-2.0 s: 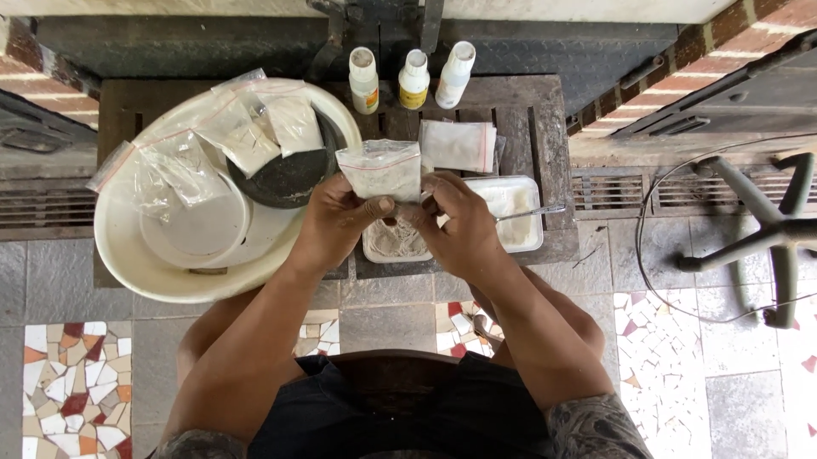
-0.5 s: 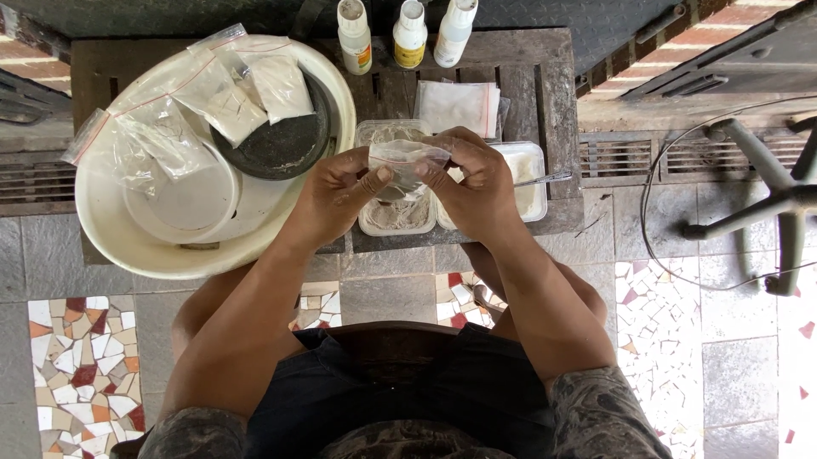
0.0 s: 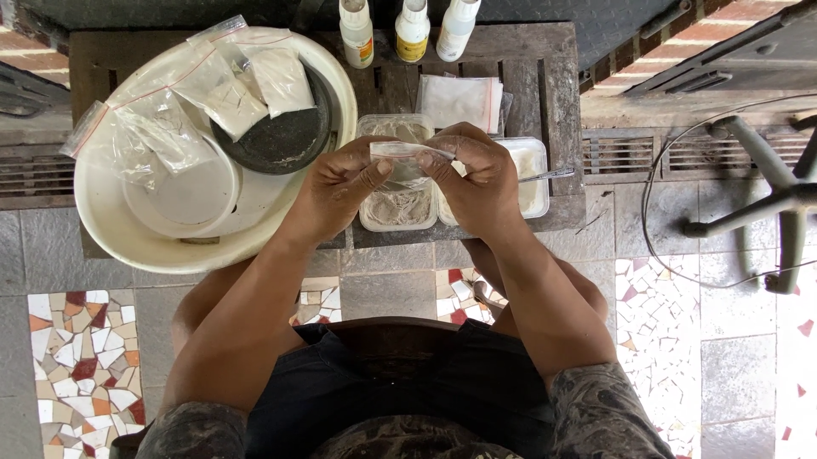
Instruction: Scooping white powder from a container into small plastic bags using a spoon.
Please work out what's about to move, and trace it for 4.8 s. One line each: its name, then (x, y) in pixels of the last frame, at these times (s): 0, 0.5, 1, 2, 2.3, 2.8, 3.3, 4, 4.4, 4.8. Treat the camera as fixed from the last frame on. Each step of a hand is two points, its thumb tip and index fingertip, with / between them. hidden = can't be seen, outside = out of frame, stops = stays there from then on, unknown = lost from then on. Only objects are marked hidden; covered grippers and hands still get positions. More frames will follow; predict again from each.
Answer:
small zip bag filled with white powder: (408, 163) (410, 155) (404, 158) (401, 146) (393, 133) (384, 135) (383, 137) (390, 138) (380, 140) (377, 137)
left hand: (390, 157)/(410, 148) (394, 158)/(408, 150) (382, 151)/(390, 151) (402, 179)/(400, 165) (389, 160)/(391, 152) (387, 152)/(390, 135) (391, 162)/(389, 135) (384, 160)/(386, 143) (395, 164)/(399, 139) (380, 149)/(390, 141)
right hand: (422, 151)/(419, 149) (410, 159)/(423, 152) (391, 169)/(405, 162) (404, 164)/(415, 162) (399, 169)/(418, 160) (399, 170)/(415, 147) (400, 170)/(410, 147) (399, 164)/(405, 145) (395, 174)/(402, 150) (397, 175)/(408, 149)

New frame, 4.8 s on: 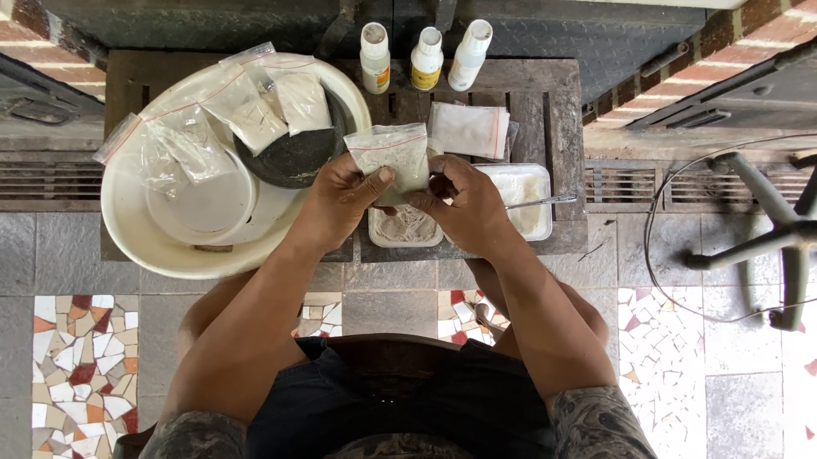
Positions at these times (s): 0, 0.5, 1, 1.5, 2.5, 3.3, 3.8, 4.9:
small zip bag filled with white powder: (391, 158) (413, 176) (416, 187) (421, 187) (415, 189) (408, 180) (230, 102) (153, 189)
left hand: (393, 169)/(403, 162) (411, 203)/(414, 180) (414, 215)/(415, 187) (401, 209)/(393, 211) (414, 217)/(417, 187) (404, 184)/(407, 177) (209, 82)/(211, 80) (115, 201)/(112, 210)
right hand: (408, 194)/(419, 170) (426, 179)/(432, 149) (431, 183)/(436, 178) (443, 179)/(453, 176) (424, 181)/(433, 179) (418, 183)/(427, 179) (456, 169)/(467, 133) (446, 173)/(448, 144)

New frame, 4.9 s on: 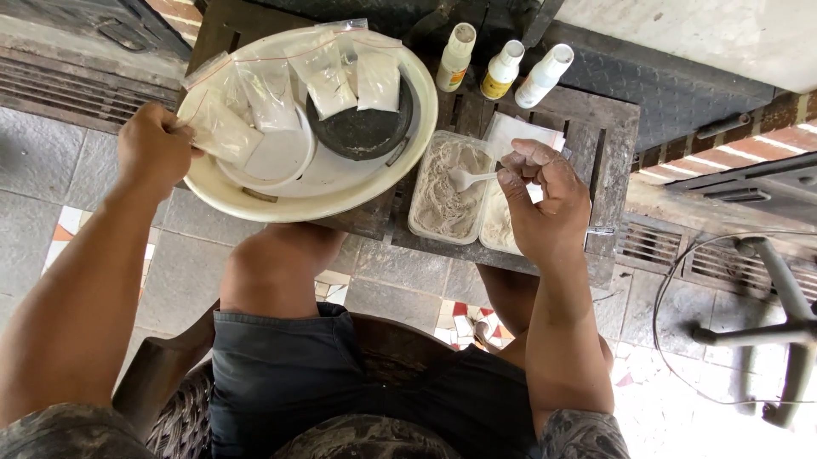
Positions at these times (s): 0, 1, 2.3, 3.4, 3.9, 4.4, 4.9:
small zip bag filled with white powder: (222, 125) (239, 137) (224, 131) stops
small clear zip bag: (521, 135) (521, 135) (521, 135) (521, 135) (525, 141) (535, 123) (504, 220)
left hand: (183, 128)/(179, 135) (241, 114)/(230, 97) (409, 120)/(497, 117) (465, 182)/(471, 167) (465, 177)/(469, 168) (465, 172)/(467, 156) (502, 258)/(530, 172)
right hand: (506, 173)/(517, 146) (502, 174)/(504, 153) (444, 179)/(458, 127) (553, 142)/(566, 127) (549, 144)/(552, 139) (577, 128)/(568, 126) (512, 193)/(520, 187)

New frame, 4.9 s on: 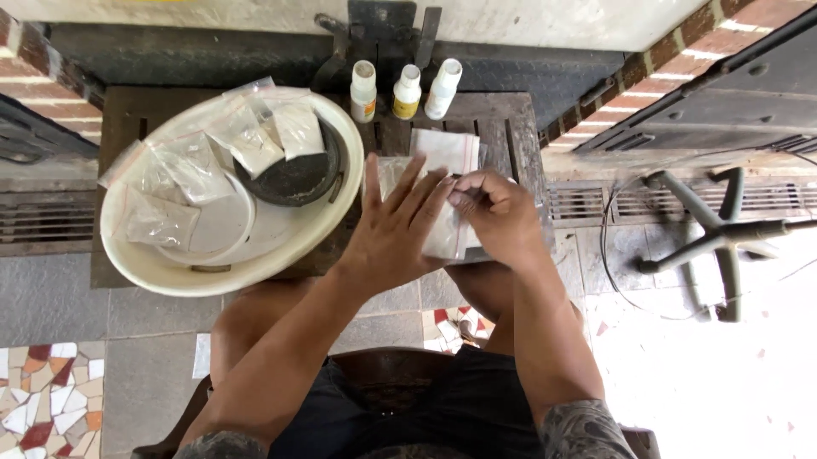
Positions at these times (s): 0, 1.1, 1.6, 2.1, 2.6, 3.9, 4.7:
small clear zip bag: (447, 224) (412, 191) (409, 194) (405, 169) (401, 161) (420, 169) (420, 172)
left hand: (459, 258)/(457, 178) (431, 230)/(401, 159) (427, 232)/(393, 151) (402, 187)/(396, 204) (399, 184)/(396, 196) (404, 189)/(396, 188) (383, 195)/(396, 174)
right hand: (448, 200)/(453, 193) (414, 190)/(419, 179) (408, 192)/(410, 176) (408, 196)/(416, 198) (401, 193)/(411, 194) (419, 186)/(421, 186) (402, 204)/(410, 204)

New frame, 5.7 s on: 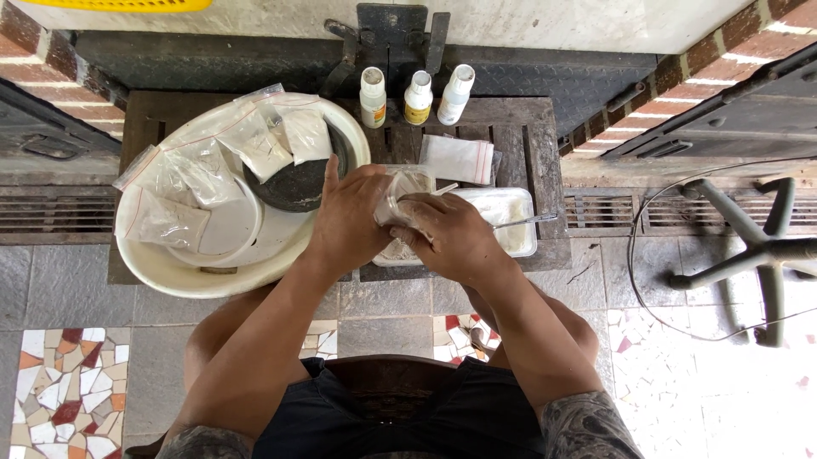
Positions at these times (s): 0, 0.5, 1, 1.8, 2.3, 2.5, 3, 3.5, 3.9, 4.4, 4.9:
small clear zip bag: (401, 200) (402, 214) (375, 188) (355, 172) (353, 171) (360, 175) (352, 174) (349, 171) (350, 173) (352, 175) (355, 178)
white plastic spoon: (444, 190) (444, 190) (425, 200) (415, 199) (425, 185) (417, 193) (414, 199) (416, 188) (423, 184) stops
left hand: (392, 227)/(391, 188) (401, 233)/(398, 207) (390, 194)/(376, 188) (374, 178)/(354, 155) (372, 176)/(356, 160) (381, 180)/(364, 165) (370, 179)/(355, 166) (372, 178)/(350, 163) (367, 181)/(351, 164) (369, 183)/(354, 166) (370, 185)/(356, 171)
right hand: (391, 226)/(395, 212) (385, 252)/(399, 245) (418, 206)/(417, 184) (417, 200)/(421, 194) (433, 181)/(428, 181) (423, 189)/(419, 191) (417, 194)/(417, 187) (421, 186)/(416, 185) (429, 187)/(424, 185) (431, 185)/(431, 181) (428, 184)/(428, 179)

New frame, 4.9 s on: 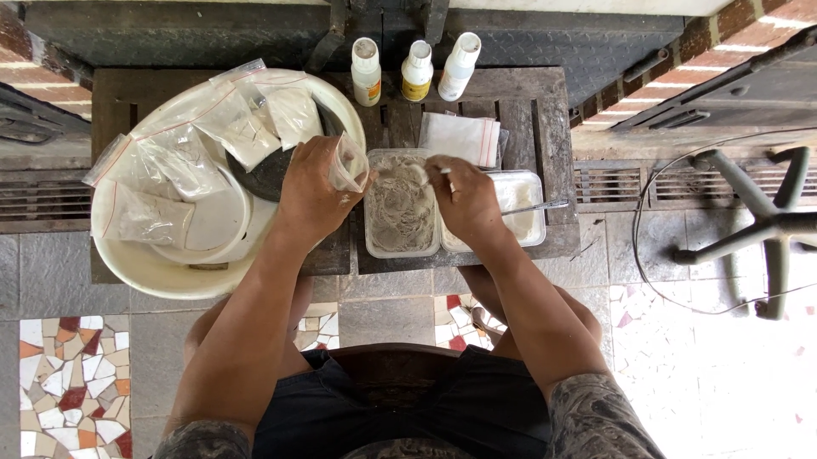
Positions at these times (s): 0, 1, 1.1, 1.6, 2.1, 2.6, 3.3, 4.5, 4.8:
small clear zip bag: (349, 164) (348, 164) (350, 165) (349, 165) (349, 165) (348, 163) (351, 161) (397, 177) (375, 166)
white plastic spoon: (426, 171) (398, 193) (397, 196) (409, 192) (422, 178) (411, 188) (457, 160) (435, 188) (460, 163)
left hand: (365, 171)/(349, 157) (364, 170)/(350, 159) (365, 172)/(351, 160) (364, 171)/(349, 157) (364, 169)/(351, 154) (380, 173)/(351, 130) (369, 171)/(349, 138) (411, 198)/(394, 155) (397, 176)/(378, 152)
right hand: (429, 169)/(429, 163) (405, 192)/(401, 188) (399, 195)/(398, 191) (417, 182)/(414, 178) (430, 172)/(431, 167) (418, 180)/(416, 177) (481, 145)/(471, 146) (428, 190)/(425, 184) (499, 161)/(490, 157)

